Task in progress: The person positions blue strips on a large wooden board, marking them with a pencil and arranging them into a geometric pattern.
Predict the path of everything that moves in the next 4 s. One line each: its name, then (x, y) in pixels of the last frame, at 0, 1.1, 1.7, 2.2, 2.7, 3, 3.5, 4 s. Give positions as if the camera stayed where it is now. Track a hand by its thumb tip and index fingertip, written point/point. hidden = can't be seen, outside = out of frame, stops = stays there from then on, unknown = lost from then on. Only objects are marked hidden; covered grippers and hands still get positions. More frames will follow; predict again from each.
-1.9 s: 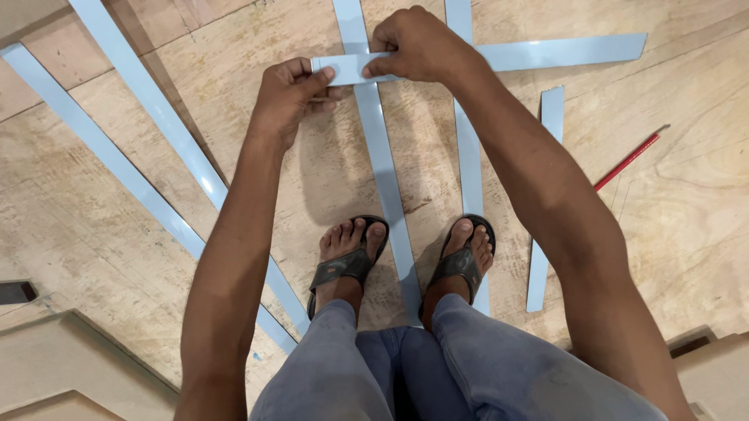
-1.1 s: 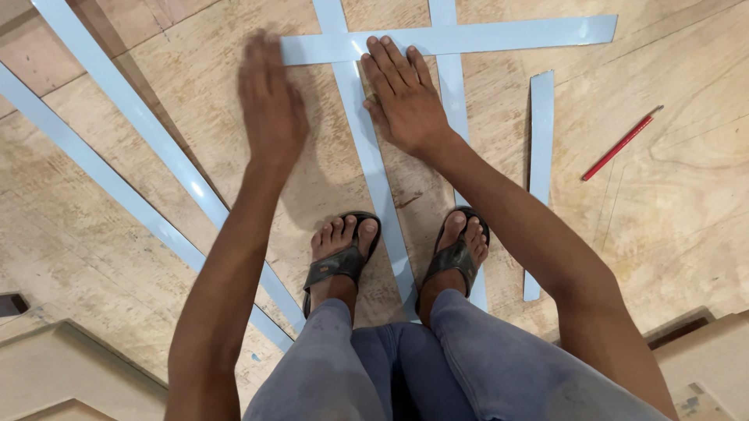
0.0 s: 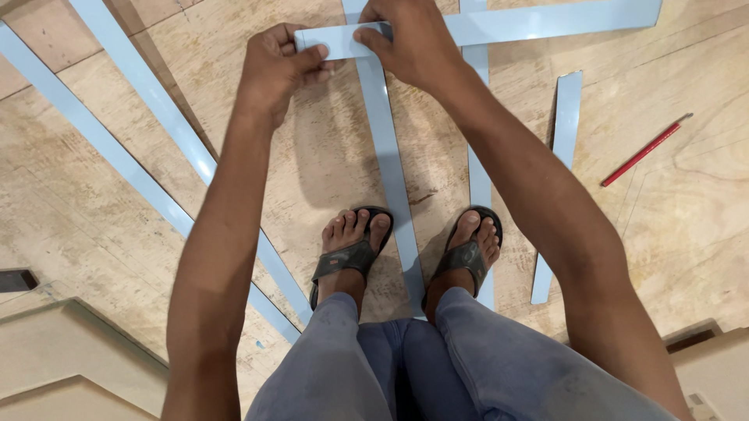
medium-length light blue strip: (475, 28) (472, 35) (472, 35) (473, 38) (468, 29) (470, 31) (480, 32) (460, 33)
left hand: (324, 46)/(318, 41) (265, 35)/(254, 35) (305, 59)/(287, 15) (307, 53)/(291, 16) (302, 33)/(296, 32) (309, 29)/(311, 41) (335, 19)/(329, 43) (288, 40)/(287, 49)
right hand: (358, 34)/(368, 28) (438, 23)/outside (393, 62)/(393, 24) (399, 64)/(392, 17) (396, 54)/(391, 7) (396, 81)/(400, 31) (388, 90)/(401, 27) (414, 73)/(440, 16)

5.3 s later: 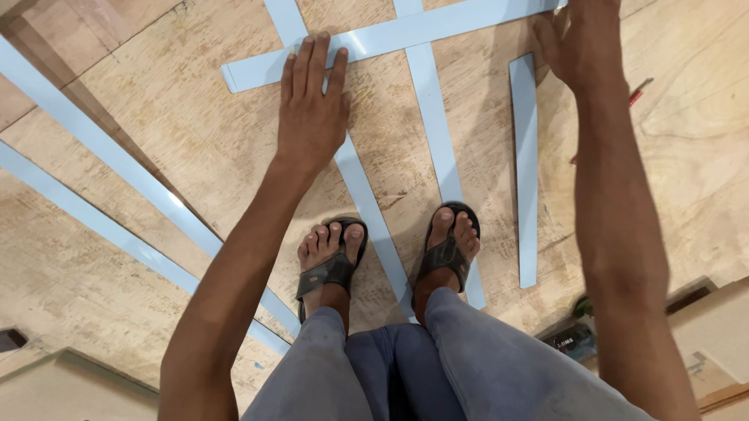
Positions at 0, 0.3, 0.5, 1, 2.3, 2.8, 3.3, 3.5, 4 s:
medium-length light blue strip: (400, 34) (394, 36) (373, 40) (351, 32) stops
left hand: (345, 95)/(338, 52) (332, 100)/(322, 55) (329, 103)/(319, 60) (437, 78)/(442, 29) (431, 64)/(436, 25) (428, 64)/(436, 25) (336, 65)/(352, 17) (274, 69)/(257, 19) (172, 60)/(149, 10)
right hand: (541, 26)/outside (544, 20)/outside (528, 28)/outside (500, 39)/outside (517, 20)/(538, 10) unknown

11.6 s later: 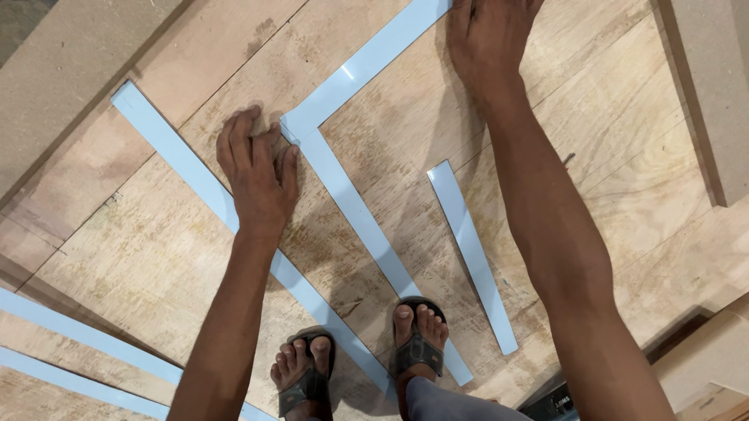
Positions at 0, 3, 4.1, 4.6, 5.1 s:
medium-length light blue strip: (377, 54) (355, 114) stops
left hand: (294, 147)/(278, 130) (265, 158)/(287, 133) (435, 270)/(457, 264) (452, 252)/(463, 211) (437, 246)/(457, 221)

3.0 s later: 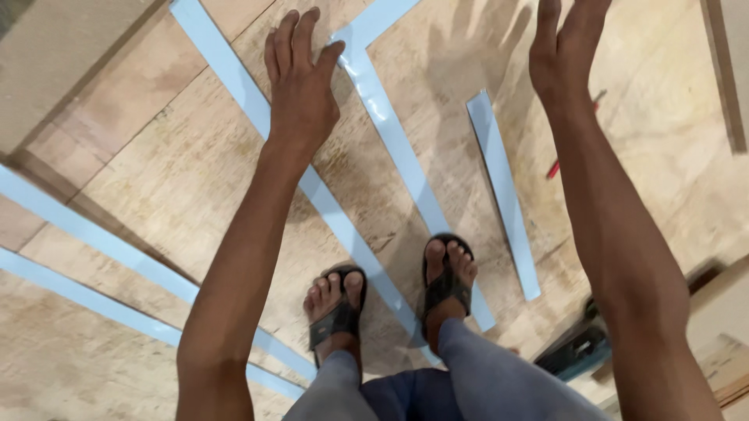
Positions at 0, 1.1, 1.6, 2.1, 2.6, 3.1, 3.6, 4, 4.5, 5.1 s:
short light blue strip: (504, 196) (504, 196) (505, 204) (502, 200) (506, 207) (512, 199) (519, 183) stops
red pencil: (557, 166) (557, 166) (557, 166) (557, 166) (557, 166) (557, 166) (584, 117) (555, 79) (519, 64) (510, 82)
left hand: (315, 76)/(339, 49) (474, 195)/(496, 186) (486, 185)/(503, 135) (472, 179)/(494, 151) (475, 175)/(491, 150) (473, 162)/(488, 139) (492, 156)/(491, 136) (486, 156)/(485, 141) stops

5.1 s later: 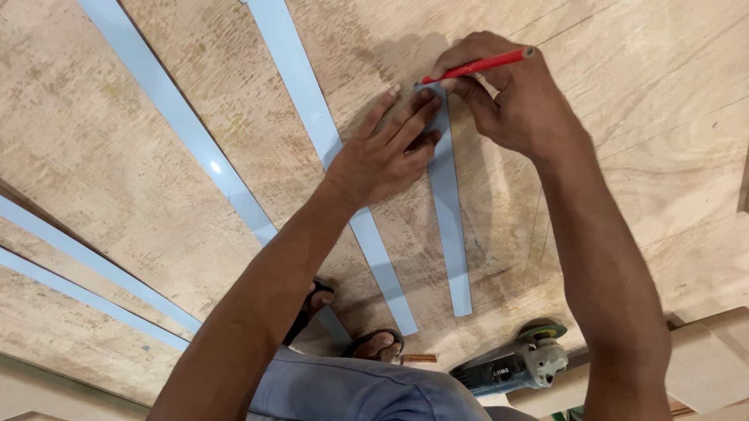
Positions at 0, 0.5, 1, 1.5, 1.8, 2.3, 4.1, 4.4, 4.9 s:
short light blue strip: (448, 206) (448, 206) (448, 206) (448, 206) (448, 206) (453, 207) (470, 283) (475, 295) (481, 290)
red pencil: (476, 67) (471, 73) (511, 53) (489, 43) (542, 68) hidden (477, 300) (447, 299) (451, 293)
left hand: (428, 156)/(429, 139) (430, 157)/(430, 140) (428, 155)/(429, 139) (428, 153)/(422, 145) (424, 157)/(432, 137) (425, 153)/(435, 129) (413, 118)/(430, 101) (417, 151)/(446, 129) (420, 153)/(449, 131)
right hand: (449, 81)/(445, 69) (448, 88)/(444, 78) (482, 68)/(475, 59) (489, 52)/(482, 54) (569, 58)/(540, 94) (575, 101)/(551, 110) (473, 324)/(485, 309) (437, 313)/(453, 302) (443, 308)/(457, 300)

